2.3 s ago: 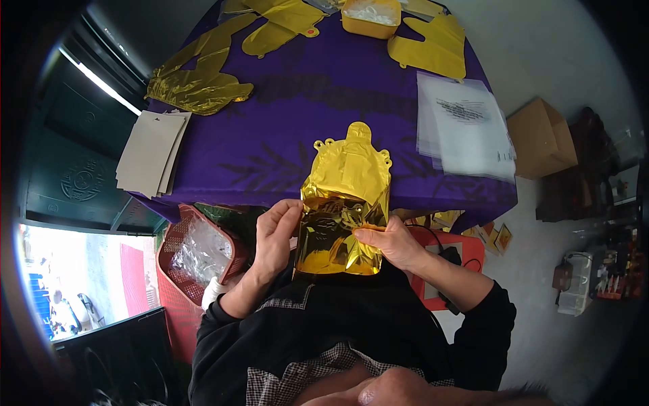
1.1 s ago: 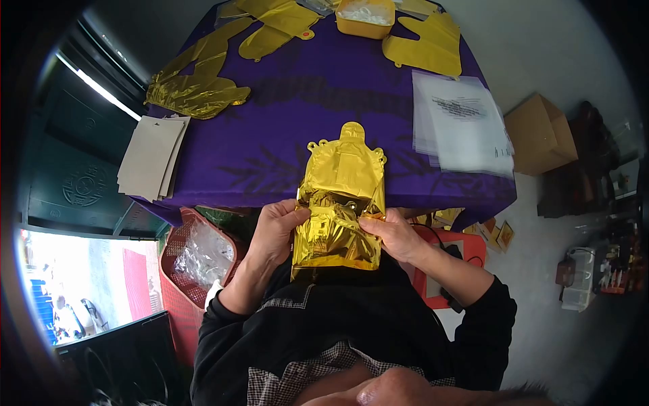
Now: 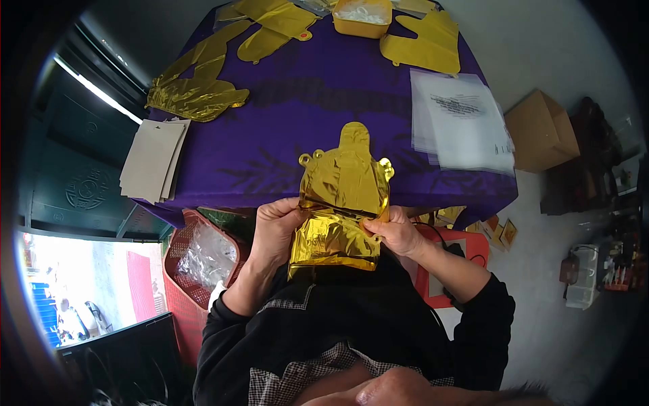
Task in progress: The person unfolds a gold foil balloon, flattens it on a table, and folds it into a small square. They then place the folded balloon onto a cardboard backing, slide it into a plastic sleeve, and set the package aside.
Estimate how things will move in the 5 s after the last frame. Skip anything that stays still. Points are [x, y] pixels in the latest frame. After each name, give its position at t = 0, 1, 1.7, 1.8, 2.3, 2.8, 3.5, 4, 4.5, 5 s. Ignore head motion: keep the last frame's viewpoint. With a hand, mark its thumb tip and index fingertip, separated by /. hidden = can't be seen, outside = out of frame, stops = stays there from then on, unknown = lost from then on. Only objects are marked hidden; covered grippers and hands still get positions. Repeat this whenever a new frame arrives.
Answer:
gold foil balloon: [342, 206] [335, 244] [338, 226] [339, 221] [334, 178] [329, 131] [336, 152] [339, 166] [340, 146] [356, 106]
left hand: [308, 209]/[315, 199] [307, 219]/[314, 206] [299, 210]/[297, 178] [302, 208]/[294, 167] [299, 182]/[302, 155] [307, 145]/[300, 118] [281, 113]/[275, 85] [341, 126]/[347, 109] [338, 115]/[332, 116] [288, 70]/[303, 81]
right hand: [364, 223]/[358, 229] [366, 222]/[356, 225] [364, 234]/[357, 238] [365, 227]/[358, 234] [369, 180]/[356, 192] [386, 119]/[366, 119] [370, 156]/[377, 161] [372, 161]/[385, 166] [376, 137]/[374, 138] [392, 110]/[388, 109]

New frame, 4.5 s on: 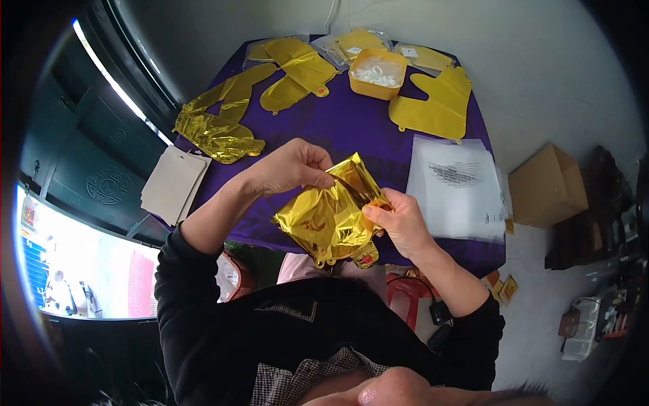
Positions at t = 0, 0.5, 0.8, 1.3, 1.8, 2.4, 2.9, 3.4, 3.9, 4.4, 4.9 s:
gold foil balloon: [332, 213] [349, 179] [363, 164] [356, 172] [348, 171] [332, 154] [334, 206] [339, 211] [341, 219] [336, 232] [323, 243]
left hand: [332, 187]/[328, 186] [293, 142]/[307, 151] [306, 202]/[308, 179] [346, 216]/[350, 205] [348, 199]/[345, 191] [329, 193]/[335, 180] [310, 217]/[322, 197] [316, 216]/[325, 206] [296, 185]/[306, 191] [335, 191]/[332, 179] [372, 204]/[340, 197]
right hand: [363, 209]/[363, 208] [381, 185]/[379, 182] [393, 175]/[390, 173] [379, 187]/[377, 185] [368, 197]/[371, 196] [341, 211]/[341, 190] [383, 207]/[362, 200] [370, 221]/[360, 211] [372, 226]/[364, 222] [359, 233]/[355, 236] [346, 243]/[353, 247]

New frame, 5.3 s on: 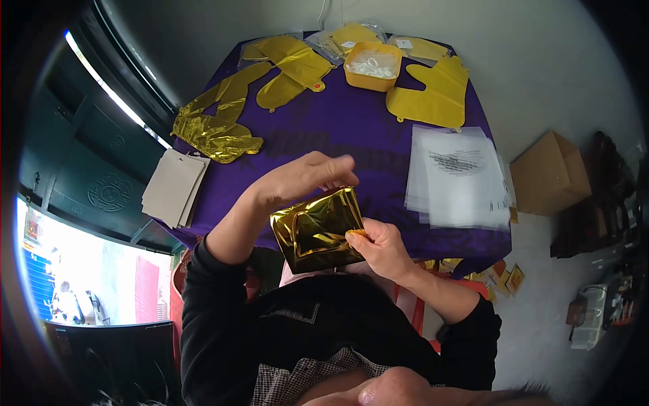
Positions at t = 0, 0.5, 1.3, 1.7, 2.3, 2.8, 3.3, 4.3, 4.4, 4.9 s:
gold foil balloon: [317, 230] [317, 231] [345, 194] [347, 193] [347, 201] [340, 198] [337, 188] [340, 191] [340, 191] [345, 191]
left hand: [349, 161]/[351, 183] [354, 171]/[359, 176] [318, 214]/[325, 190] [321, 209]/[329, 185] [323, 215]/[328, 193] [321, 212]/[325, 192] [289, 190]/[279, 170] [327, 217]/[317, 173] [327, 218]/[316, 173] [354, 227]/[345, 159]
right hand: [348, 234]/[346, 239] [349, 234]/[345, 240] [375, 211]/[364, 202] [377, 213]/[364, 206] [391, 204]/[382, 190] [369, 200]/[365, 186] [361, 187]/[363, 171] [363, 189]/[364, 175] [363, 190]/[364, 175] [368, 191]/[371, 176]

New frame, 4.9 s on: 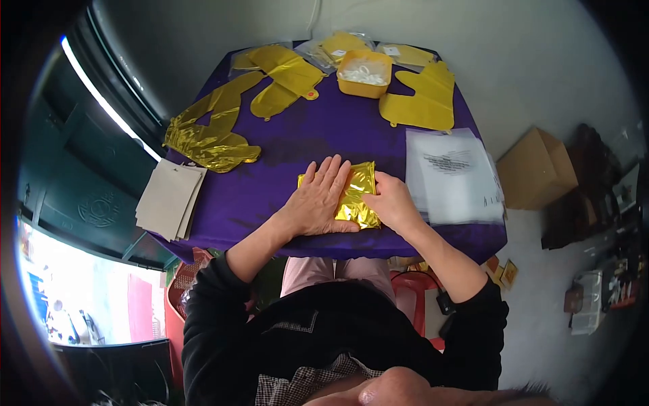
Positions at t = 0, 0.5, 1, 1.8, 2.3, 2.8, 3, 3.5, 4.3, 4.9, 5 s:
left hand: [358, 230]/[345, 164] [358, 231]/[349, 169] [356, 238]/[363, 181] [357, 237]/[366, 183] [357, 237]/[370, 189] [356, 237]/[370, 191] [359, 235]/[371, 191] [358, 236]/[370, 190] [357, 235]/[369, 189] stops
right hand: [368, 194]/[370, 180] [395, 193]/[379, 174] [391, 190]/[376, 183] [368, 169]/[373, 168] [367, 171]/[368, 173] [370, 168]/[369, 168] [371, 164]/[375, 164] [378, 176]/[367, 164] [369, 179]/[373, 186] [369, 177]/[373, 177] [369, 177]/[373, 179]

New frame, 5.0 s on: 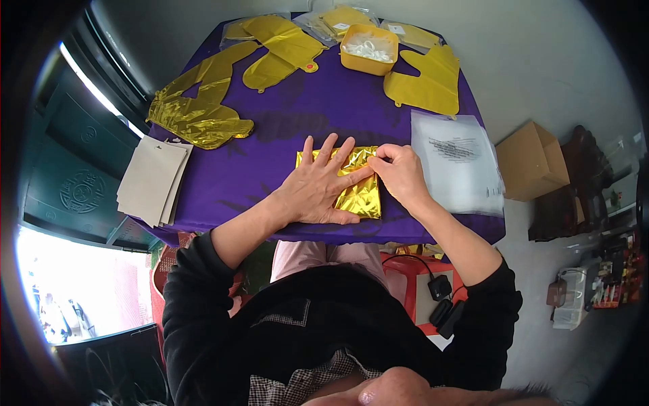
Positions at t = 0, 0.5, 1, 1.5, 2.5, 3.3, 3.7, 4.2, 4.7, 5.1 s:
gold foil balloon: [347, 188] [347, 188] [348, 188] [348, 189] [383, 180] [536, 197] [526, 195] [518, 191] [496, 180] [474, 181]
clear plastic sleeve: [457, 162] [457, 162] [457, 162] [457, 162] [457, 162] [459, 163] [455, 163] [407, 144] [423, 139] [407, 158]
left hand: [357, 222]/[370, 168] [357, 226]/[371, 168] [357, 225]/[373, 169] [357, 224]/[372, 170] [322, 144]/[326, 115] [451, 184]/[455, 161] [456, 182]/[461, 160] [415, 179]/[427, 149] [434, 174]/[430, 138] [186, 176]/[162, 170]
right hand: [373, 159]/[377, 161] [373, 159]/[376, 163] [372, 153]/[375, 150] [371, 147]/[376, 153] [428, 151]/[422, 151] [567, 206]/[561, 196] [557, 200]/[551, 193] [552, 189]/[543, 179] [533, 172]/[521, 162] [512, 167]/[498, 160]

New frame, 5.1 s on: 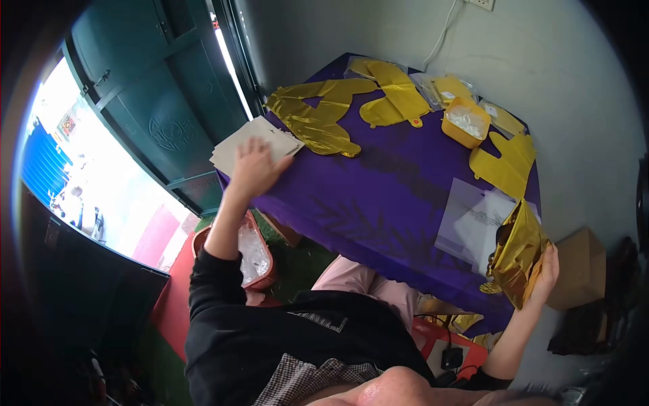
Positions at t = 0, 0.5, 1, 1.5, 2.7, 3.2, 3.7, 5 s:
gold foil balloon: [518, 253] [502, 259] [510, 266] [538, 283] [537, 274] [535, 266] [514, 266] [450, 216]
cardboard backing card: [253, 148] [265, 155] [352, 192] [401, 196] stops
clear plastic sleeve: [471, 221] [471, 221] [471, 221] [480, 228] [511, 228] stops
small white ribbon coil: hidden hidden hidden hidden hidden [470, 108] [402, 160] [411, 204]
left hand: [293, 163]/[272, 149] [274, 187]/[274, 173] [381, 219]/[397, 196] [467, 253]/[476, 219] [463, 111]/[467, 114] [466, 103]/[466, 102] [403, 154]/[402, 152] [400, 312]/[410, 299]
right hand: [551, 247]/[542, 239] [537, 250]/[529, 245] [546, 261]/[537, 257] [566, 286]/[561, 279] [560, 273]/[555, 268] [560, 265]/[554, 257] [544, 256]/[538, 248] [486, 203]/[478, 206]

